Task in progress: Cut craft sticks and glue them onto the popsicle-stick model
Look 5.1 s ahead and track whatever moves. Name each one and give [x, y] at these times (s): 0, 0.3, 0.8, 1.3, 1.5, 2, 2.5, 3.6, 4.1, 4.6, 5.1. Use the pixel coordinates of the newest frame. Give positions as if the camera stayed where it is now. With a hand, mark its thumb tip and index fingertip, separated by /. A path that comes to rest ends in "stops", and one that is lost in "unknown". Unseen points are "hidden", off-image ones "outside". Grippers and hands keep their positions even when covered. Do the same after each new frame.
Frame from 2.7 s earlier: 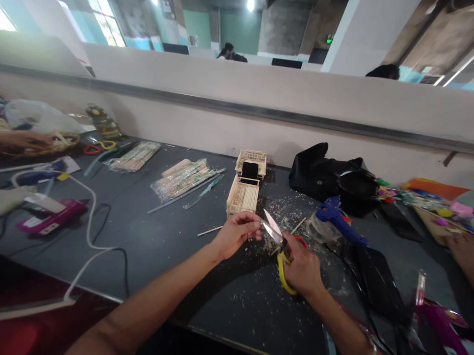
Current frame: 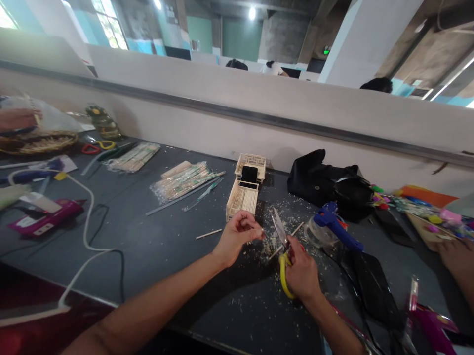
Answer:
scissors with red and yellow handles: [284, 246] [278, 253] [277, 255] [283, 250] [282, 250] [276, 256] [277, 256] [281, 249] [282, 251] [277, 255] [275, 257]
left hand: [265, 232]/[254, 224] [266, 234]/[255, 221] [265, 237]/[256, 222] [263, 232]/[255, 221] [262, 230]/[255, 221] [262, 235]/[258, 224] [262, 233]/[259, 225] [261, 227]/[259, 225] [261, 227]/[257, 225] [262, 229]/[259, 228] [264, 238]/[259, 234]
right hand: [287, 257]/[279, 239] [281, 262]/[271, 241] [280, 265]/[268, 244] [282, 258]/[274, 244] [281, 258]/[274, 243] [280, 265]/[268, 244] [279, 265]/[269, 251] [278, 251]/[274, 245] [276, 252]/[273, 246] [274, 254]/[270, 243] [273, 258]/[267, 244]

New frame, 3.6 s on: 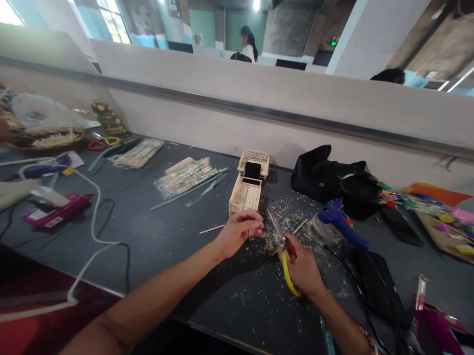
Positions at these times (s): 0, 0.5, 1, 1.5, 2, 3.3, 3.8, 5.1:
left hand: [264, 223]/[262, 221] [264, 223]/[260, 221] [265, 225]/[262, 224] [267, 234]/[262, 230] [266, 238]/[262, 232] [267, 231]/[264, 229] [267, 234]/[261, 229] [269, 235]/[259, 229]
right hand: [281, 247]/[276, 241] [279, 248]/[276, 242] [277, 250]/[273, 239] [275, 254]/[270, 240] [276, 255]/[270, 239] [282, 260]/[272, 238] [282, 262]/[272, 239] [283, 266]/[271, 243]

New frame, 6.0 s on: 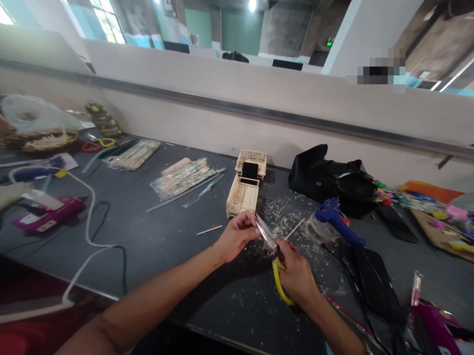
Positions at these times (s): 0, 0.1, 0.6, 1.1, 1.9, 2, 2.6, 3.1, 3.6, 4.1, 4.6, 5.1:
scissors with red and yellow handles: [277, 251] [277, 250] [276, 252] [276, 253] [294, 238] [295, 239] [319, 274] [321, 275] [330, 281] stops
small wooden stick piece: [257, 226] [259, 224] [256, 226] [256, 228] hidden hidden hidden hidden [272, 234] [272, 263] [275, 274] [259, 221]
left hand: [265, 232]/[255, 226] [265, 231]/[255, 225] [265, 234]/[256, 226] [265, 235]/[255, 226] [258, 218]/[259, 217] [259, 219]/[261, 219] [237, 239]/[242, 242] [258, 231]/[259, 237] [270, 238]/[271, 241] [282, 265]/[273, 268] [281, 279]/[273, 278] [264, 225]/[258, 225]
right hand: [280, 264]/[268, 246] [281, 263]/[269, 244] [280, 264]/[269, 242] [281, 267]/[268, 244] [298, 250]/[289, 235] [300, 250]/[291, 235] [322, 283]/[314, 261] [311, 301]/[305, 275] [301, 280]/[292, 265] [279, 271]/[270, 267] [284, 277]/[274, 278] [329, 228]/[338, 212]

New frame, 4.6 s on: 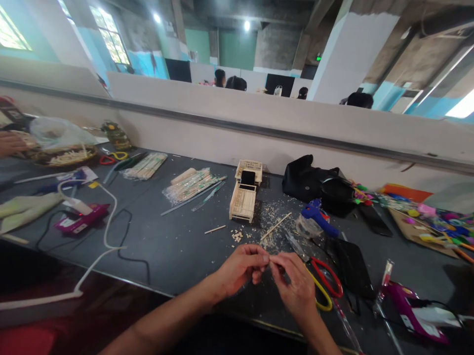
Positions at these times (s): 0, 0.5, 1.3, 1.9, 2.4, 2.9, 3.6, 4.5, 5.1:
blue hot glue gun: [318, 216] [315, 212] [286, 239] stops
small wooden stick piece: [269, 258] [256, 219] [248, 218] [250, 223] stops
left hand: [273, 260]/[268, 263] [260, 221]/[255, 223] [249, 218]/[249, 220] [252, 222]/[251, 224] stops
right hand: [275, 260]/[268, 262] [314, 225]/[321, 211] [282, 248]/[273, 249] [284, 249]/[272, 254] [283, 250]/[273, 258] [281, 249]/[273, 257] [284, 252]/[273, 256] [281, 251]/[273, 252] [282, 251]/[274, 251]

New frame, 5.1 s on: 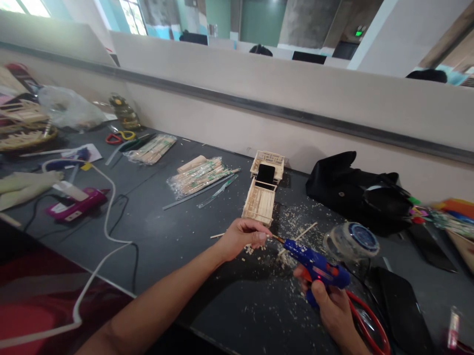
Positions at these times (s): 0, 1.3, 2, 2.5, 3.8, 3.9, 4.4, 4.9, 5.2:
blue hot glue gun: [318, 265] [378, 247] [377, 247] [375, 245] [368, 240] stops
small wooden stick piece: [269, 236] [265, 226] [266, 227] [268, 229] [267, 227] [267, 227] [267, 230] stops
left hand: [270, 236]/[270, 237] [263, 227]/[262, 225] [266, 230]/[265, 228] [267, 231]/[267, 230] [268, 230]/[267, 229] [268, 230]/[267, 228] [269, 232]/[268, 231] stops
right hand: [308, 279]/[294, 272] [375, 261]/[377, 252] [291, 259]/[286, 254] [368, 251]/[377, 236] [270, 246]/[262, 245] [269, 247]/[263, 247] [275, 241]/[274, 241] [283, 242]/[282, 242] [279, 242]/[280, 242]

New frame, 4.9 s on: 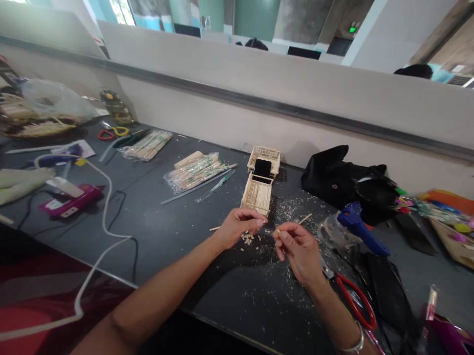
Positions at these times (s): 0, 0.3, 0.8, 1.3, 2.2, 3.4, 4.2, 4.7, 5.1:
small wooden stick piece: [265, 222] [266, 223] [268, 232] [268, 232] [268, 234] [269, 234] [267, 229] [269, 232] [269, 233]
left hand: [267, 223]/[266, 223] [268, 224]/[266, 224] [274, 233]/[272, 232] [273, 234]/[272, 233] [274, 236]/[272, 234] [274, 237]/[272, 235] [269, 228]/[268, 227] [272, 234]/[270, 232] [273, 235]/[271, 234]
right hand: [280, 231]/[279, 231] [276, 231]/[276, 231] [273, 231]/[280, 235] [272, 232]/[278, 235] [272, 232]/[278, 236] [272, 232]/[279, 237] [273, 232]/[275, 233] [272, 233]/[270, 236] [274, 233]/[270, 238]

